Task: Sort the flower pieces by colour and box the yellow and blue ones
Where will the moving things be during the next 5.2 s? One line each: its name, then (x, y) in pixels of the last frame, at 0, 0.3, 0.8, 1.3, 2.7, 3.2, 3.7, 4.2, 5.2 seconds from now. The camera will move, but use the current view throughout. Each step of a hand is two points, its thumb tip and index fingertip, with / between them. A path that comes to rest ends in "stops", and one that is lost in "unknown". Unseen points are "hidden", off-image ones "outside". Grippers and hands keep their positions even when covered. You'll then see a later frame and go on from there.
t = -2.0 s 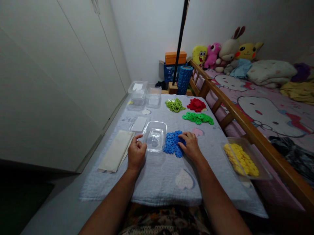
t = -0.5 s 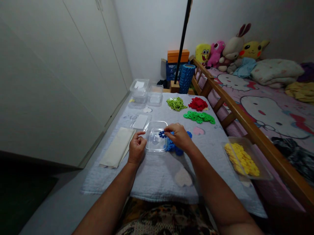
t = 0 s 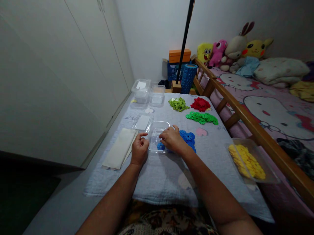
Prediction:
blue flower piece: hidden hidden (188, 135) (163, 142) (163, 143) hidden hidden hidden hidden
blue flower piece: hidden hidden hidden hidden (189, 135) (171, 134) (164, 142) (164, 141) hidden
blue flower piece: hidden hidden hidden hidden hidden hidden hidden (192, 134) (161, 138)
right hand: (163, 139)/(161, 140) (186, 134)/(184, 131) (188, 135)/(186, 134) (163, 137)/(160, 138) (188, 137)/(189, 135) (174, 133)/(175, 133) (165, 140)/(162, 141) (192, 134)/(189, 131) (163, 134)/(160, 134)

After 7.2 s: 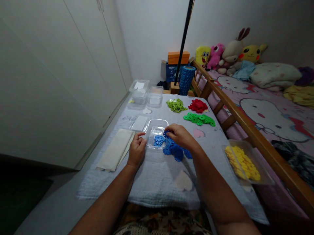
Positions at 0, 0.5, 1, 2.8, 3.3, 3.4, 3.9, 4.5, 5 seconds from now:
blue flower piece: (166, 134) (152, 143) stops
blue flower piece: hidden hidden (179, 135) (160, 134) (160, 134) (160, 134) hidden hidden hidden
blue flower piece: hidden hidden hidden hidden (177, 135) (176, 134) (155, 135) stops
right hand: (167, 134)/(164, 132) (153, 139)/(150, 139) (179, 138)/(177, 134) (177, 131)/(176, 128) (178, 137)/(177, 135) (178, 136)/(180, 136) (156, 131)/(154, 133) (167, 125)/(165, 124) (176, 136)/(175, 131)

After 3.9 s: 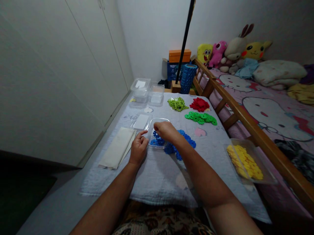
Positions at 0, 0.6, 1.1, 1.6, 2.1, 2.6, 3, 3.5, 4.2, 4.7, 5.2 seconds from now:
blue flower piece: hidden hidden (178, 132) (179, 130) (157, 133) hidden hidden hidden hidden hidden hidden
blue flower piece: hidden hidden hidden hidden hidden hidden hidden (178, 131) (160, 138) hidden hidden
right hand: (157, 130)/(156, 131) (169, 124)/(167, 123) (178, 135)/(177, 130) (181, 128)/(181, 129) (159, 128)/(158, 129) (168, 125)/(167, 124) (178, 133)/(178, 127) (180, 132)/(178, 128) (159, 132)/(158, 135) (162, 129)/(160, 129) (172, 134)/(173, 130)

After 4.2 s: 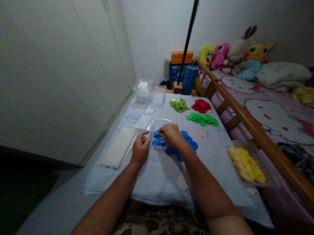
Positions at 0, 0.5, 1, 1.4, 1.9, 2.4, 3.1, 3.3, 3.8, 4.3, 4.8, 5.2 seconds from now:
blue flower piece: hidden hidden hidden (174, 133) (165, 125) (159, 132) hidden hidden hidden hidden hidden hidden
blue flower piece: hidden hidden hidden hidden hidden hidden (184, 134) (183, 133) (181, 129) (164, 138) hidden hidden
right hand: (161, 133)/(160, 135) (164, 130)/(162, 129) (174, 135)/(175, 130) (174, 134)/(174, 132) (170, 124)/(168, 126) (161, 128)/(160, 131) (187, 131)/(187, 128) (183, 134)/(184, 131) (183, 128)/(183, 129) (166, 138)/(165, 139) (177, 131)/(174, 130) (178, 141)/(178, 137)

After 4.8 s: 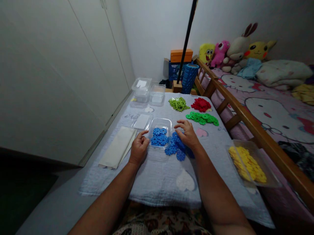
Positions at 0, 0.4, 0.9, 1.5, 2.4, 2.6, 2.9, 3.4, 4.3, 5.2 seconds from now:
blue flower piece: hidden hidden (174, 137) (162, 136) hidden hidden hidden hidden hidden hidden
blue flower piece: hidden hidden hidden hidden hidden (173, 138) (173, 138) (175, 135) (160, 139) hidden
right hand: (176, 131)/(174, 130) (178, 141)/(178, 137) (174, 140)/(174, 137) (165, 136)/(163, 134) (176, 138)/(176, 135) (171, 142)/(171, 136) (172, 142)/(171, 136) (177, 135)/(177, 135) (160, 140)/(160, 141) (177, 137)/(178, 134)

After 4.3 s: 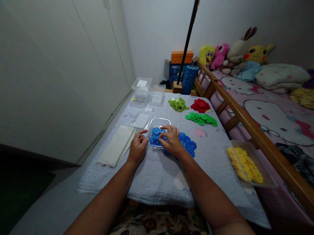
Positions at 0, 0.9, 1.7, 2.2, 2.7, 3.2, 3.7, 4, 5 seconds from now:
blue flower piece: hidden (178, 135) (172, 132) (160, 140) hidden hidden hidden hidden hidden
blue flower piece: hidden hidden hidden hidden hidden (176, 133) (177, 133) (178, 126) hidden
right hand: (160, 139)/(159, 140) (176, 137)/(177, 134) (174, 129)/(175, 131) (161, 138)/(159, 140) (177, 128)/(175, 129) (176, 134)/(175, 132) (178, 134)/(176, 132) (181, 128)/(181, 128) (174, 129)/(172, 129)

